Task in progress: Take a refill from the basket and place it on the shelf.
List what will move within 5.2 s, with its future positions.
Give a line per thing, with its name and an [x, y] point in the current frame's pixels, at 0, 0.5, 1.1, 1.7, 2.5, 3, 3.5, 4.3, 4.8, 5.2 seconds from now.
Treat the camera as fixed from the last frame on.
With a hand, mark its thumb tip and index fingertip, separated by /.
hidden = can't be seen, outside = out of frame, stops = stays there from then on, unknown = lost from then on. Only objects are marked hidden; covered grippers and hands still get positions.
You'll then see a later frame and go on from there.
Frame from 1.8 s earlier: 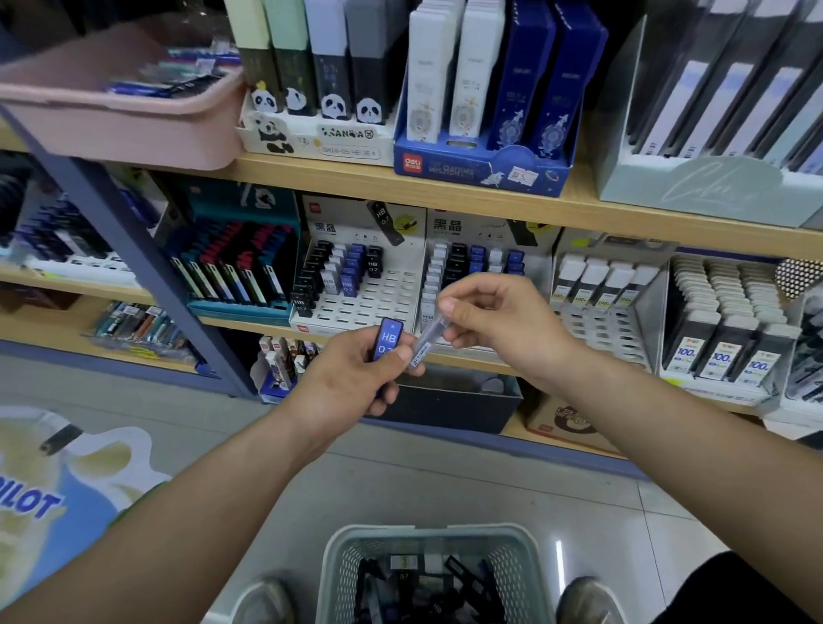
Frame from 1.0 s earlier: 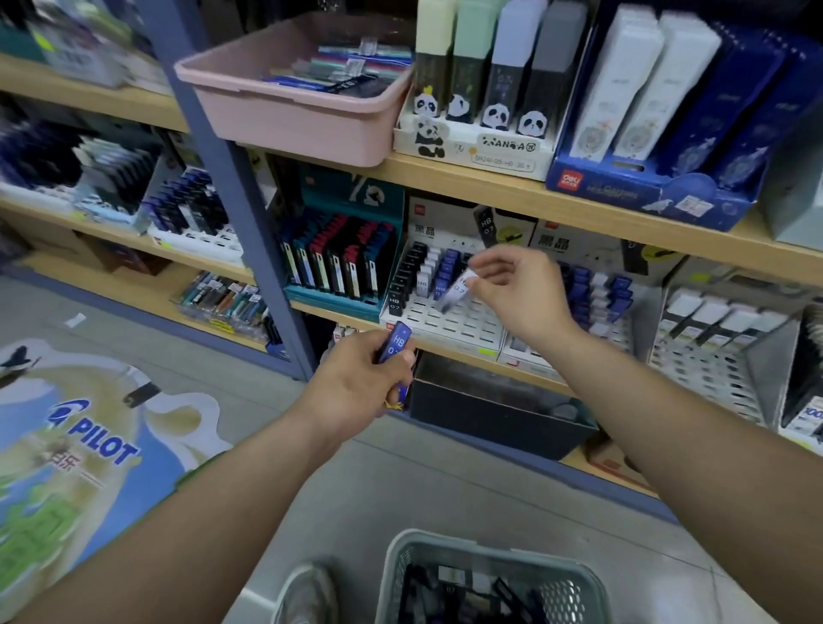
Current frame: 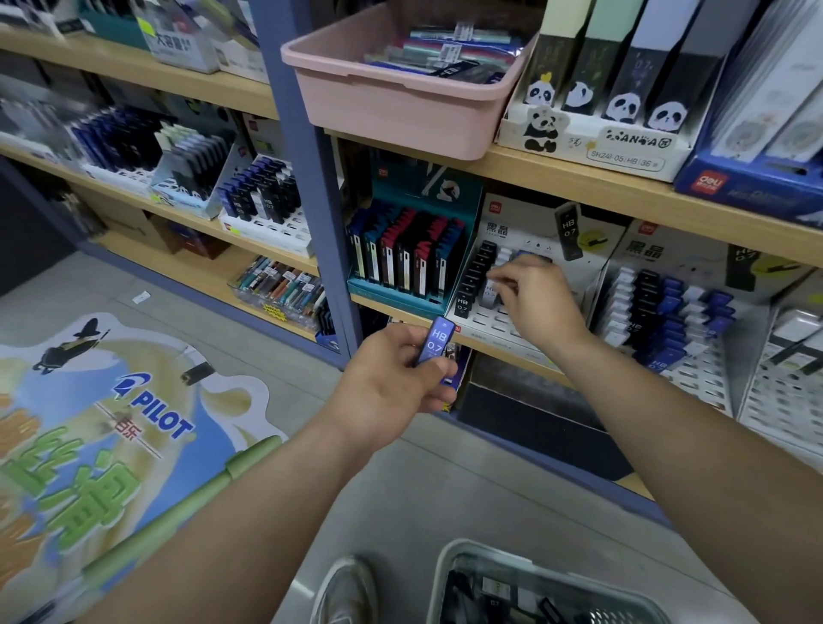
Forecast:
blue HB lead refill tube: [435, 342] [440, 345] [524, 291] [511, 298] [507, 301] [507, 301] hidden hidden hidden hidden
left hand: [447, 358]/[448, 342] [450, 360]/[457, 341] [471, 383]/[454, 339] [470, 383]/[455, 352] [535, 547]/[523, 501] outside outside/[495, 616] outside outside outside
right hand: [499, 284]/[489, 274] [448, 318]/[440, 309] [535, 283]/[533, 275] [520, 294]/[515, 283] [606, 576]/[603, 547] outside/[550, 609] outside outside outside outside

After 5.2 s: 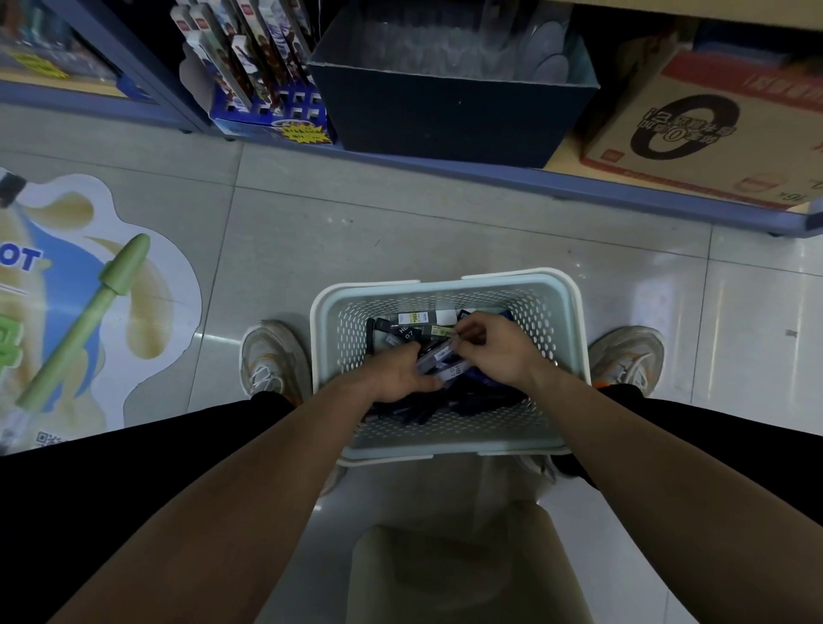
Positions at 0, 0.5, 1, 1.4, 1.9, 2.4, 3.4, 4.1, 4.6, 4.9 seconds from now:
white HB lead refill tube: [450, 371] [441, 339] [448, 346] [453, 355] [451, 365] [450, 357] [570, 269] outside outside outside
black 2B lead refill tube: hidden hidden hidden hidden hidden hidden [377, 171] outside outside outside
blue 2B lead refill tube: [435, 356] [422, 337] [431, 343] [435, 351] [435, 357] [433, 347] [349, 54] outside outside outside
left hand: [444, 381]/[430, 367] [443, 355]/[446, 357] [443, 366]/[442, 354] [444, 377]/[442, 361] [454, 385]/[450, 362] [452, 373]/[455, 363] [426, 186]/[407, 145] outside outside outside
right hand: [451, 345]/[453, 332] [453, 332]/[455, 321] [455, 338]/[461, 330] [478, 332]/[458, 326] [454, 337]/[441, 327] [447, 346]/[457, 338] [585, 261]/[581, 86] outside outside outside

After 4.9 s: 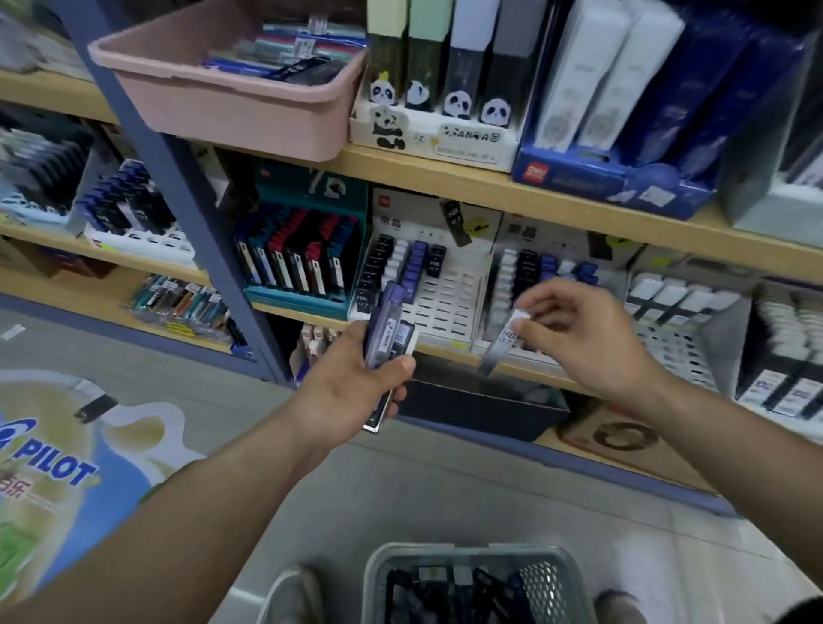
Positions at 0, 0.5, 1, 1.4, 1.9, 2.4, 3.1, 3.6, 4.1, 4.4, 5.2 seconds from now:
white HB lead refill tube: [503, 342] [575, 328] [564, 332] hidden hidden hidden hidden hidden hidden hidden hidden
black 2B lead refill tube: [397, 350] [481, 360] [472, 364] [494, 365] [516, 377] [548, 361] [557, 326] [525, 311] [520, 313] hidden hidden
wide white-capped refill case: hidden hidden hidden hidden [512, 414] [520, 407] [482, 403] [453, 402] [453, 405] [456, 402] [591, 345]
blue 2B lead refill tube: [383, 327] [471, 336] [462, 340] [479, 341] [484, 346] [496, 350] [466, 345] [441, 347] [443, 350] [445, 346] [476, 345]
left hand: [410, 354]/[404, 340] [493, 369]/[487, 354] [484, 371]/[479, 356] [506, 375]/[500, 358] [513, 377]/[514, 371] [521, 386]/[518, 373] [484, 374]/[475, 357] [460, 377]/[453, 357] [462, 380]/[455, 361] [465, 379]/[457, 358] [496, 373]/[489, 360]
right hand: [511, 324]/[516, 312] [586, 318]/[592, 312] [575, 325]/[568, 314] [508, 341]/[504, 340] [535, 332]/[539, 334] [570, 326]/[568, 317] [570, 305]/[579, 284] [534, 302]/[535, 290] [536, 295]/[522, 288] [520, 297]/[509, 296] [603, 324]/[596, 322]

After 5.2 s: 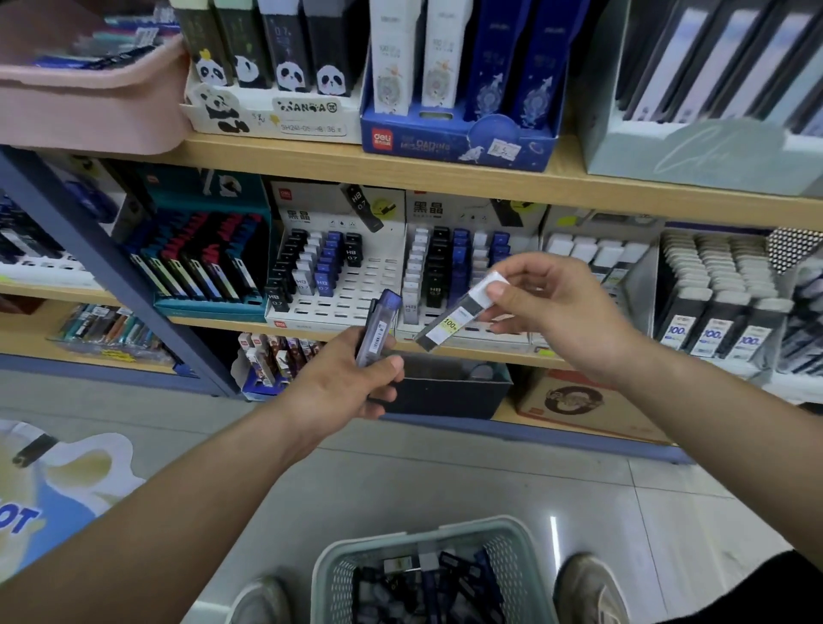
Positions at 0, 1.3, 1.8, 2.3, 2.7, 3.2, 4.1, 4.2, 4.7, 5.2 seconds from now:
wide white-capped refill case: [462, 311] [634, 271] [628, 271] stops
pale translucent lead refill tube: hidden hidden hidden hidden hidden [491, 336] [501, 331] [510, 343] [527, 342] [498, 300]
blue 2B lead refill tube: [378, 328] [512, 313] [510, 316] [496, 320] [491, 323] [498, 304] [460, 298] [463, 299] [459, 303] [429, 328]
left hand: [400, 354]/[396, 342] [531, 343]/[529, 327] [530, 345]/[528, 328] [517, 350]/[514, 335] [514, 355]/[509, 338] [492, 305]/[494, 333] [502, 333]/[483, 330] [503, 331]/[484, 332] [485, 314]/[470, 329] [443, 342]/[430, 352]
right hand: [492, 290]/[485, 288] [654, 258]/[650, 251] [648, 256]/[642, 245] [645, 271]/[637, 250] [492, 302]/[496, 289] [514, 304]/[514, 296] [531, 342]/[531, 319] [516, 345]/[514, 329] [527, 323]/[519, 292] [508, 286]/[518, 275]

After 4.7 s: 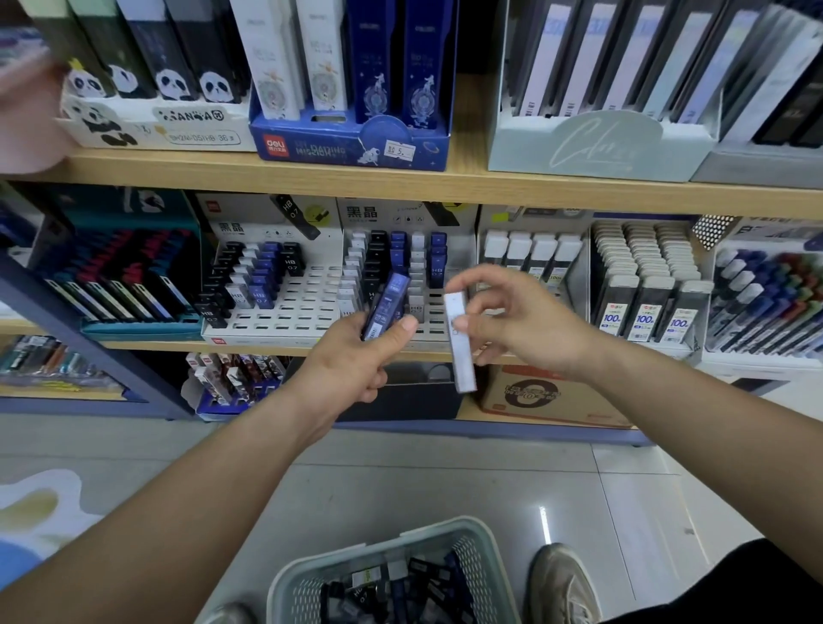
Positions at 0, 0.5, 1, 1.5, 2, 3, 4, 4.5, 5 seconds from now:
pale translucent lead refill tube: [459, 341] [432, 301] [417, 312] [412, 314] [407, 317] [407, 317] hidden hidden hidden
blue 2B lead refill tube: [386, 308] [358, 335] [345, 343] [356, 348] [386, 324] [441, 281] hidden hidden hidden
black HB lead refill tube: hidden hidden hidden hidden hidden [361, 342] [327, 319] [293, 262] [292, 267]
black HB 0.7 lead refill tube: hidden [346, 332] [332, 336] [345, 341] [353, 332] [347, 334] [286, 327] [183, 353] [183, 341]
left hand: [413, 316]/[400, 333] [373, 348]/[361, 359] [357, 361]/[347, 364] [372, 363]/[363, 363] [373, 346]/[363, 361] [353, 344]/[364, 365] [284, 342]/[303, 350] [164, 373]/[176, 368] [162, 363]/[171, 354]
right hand: [456, 323]/[446, 292] [440, 286]/[447, 275] [421, 299]/[415, 291] [352, 309]/[363, 321] [404, 315]/[404, 290] [452, 266]/[441, 256] [346, 297]/[341, 285] [297, 251]/[290, 244] [292, 256]/[290, 251]

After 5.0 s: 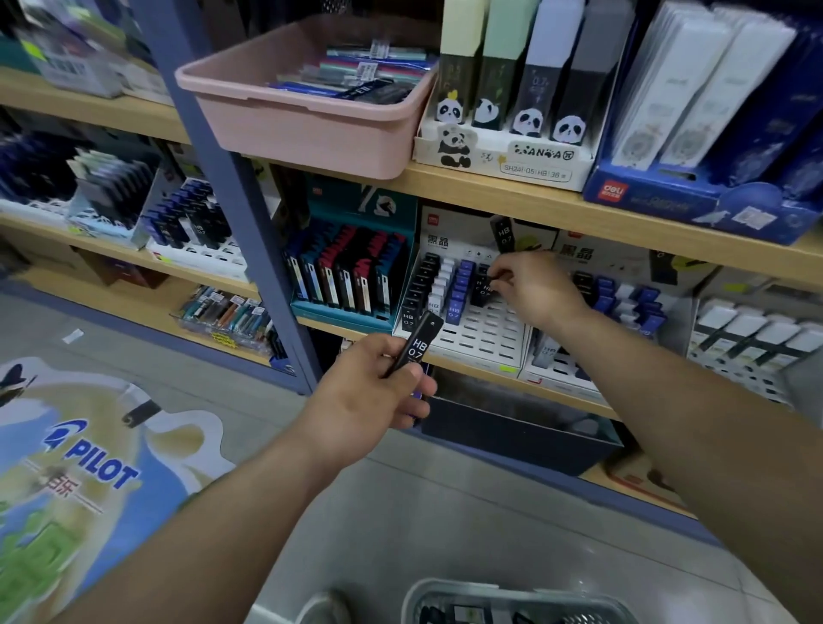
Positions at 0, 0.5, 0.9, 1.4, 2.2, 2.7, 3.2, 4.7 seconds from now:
black HB 0.7 lead refill tube: [417, 344] [425, 337] [518, 378] [604, 336] [575, 345] [571, 351] [571, 351] hidden
left hand: [415, 363]/[422, 356] [423, 362]/[423, 344] [516, 406]/[517, 396] [543, 389]/[533, 362] [522, 387]/[516, 369] [513, 494]/[504, 459] outside outside
right hand: [495, 280]/[490, 274] [485, 285]/[474, 270] [539, 364]/[534, 354] [623, 319]/[622, 308] [592, 333]/[588, 325] [610, 452]/[606, 441] outside outside

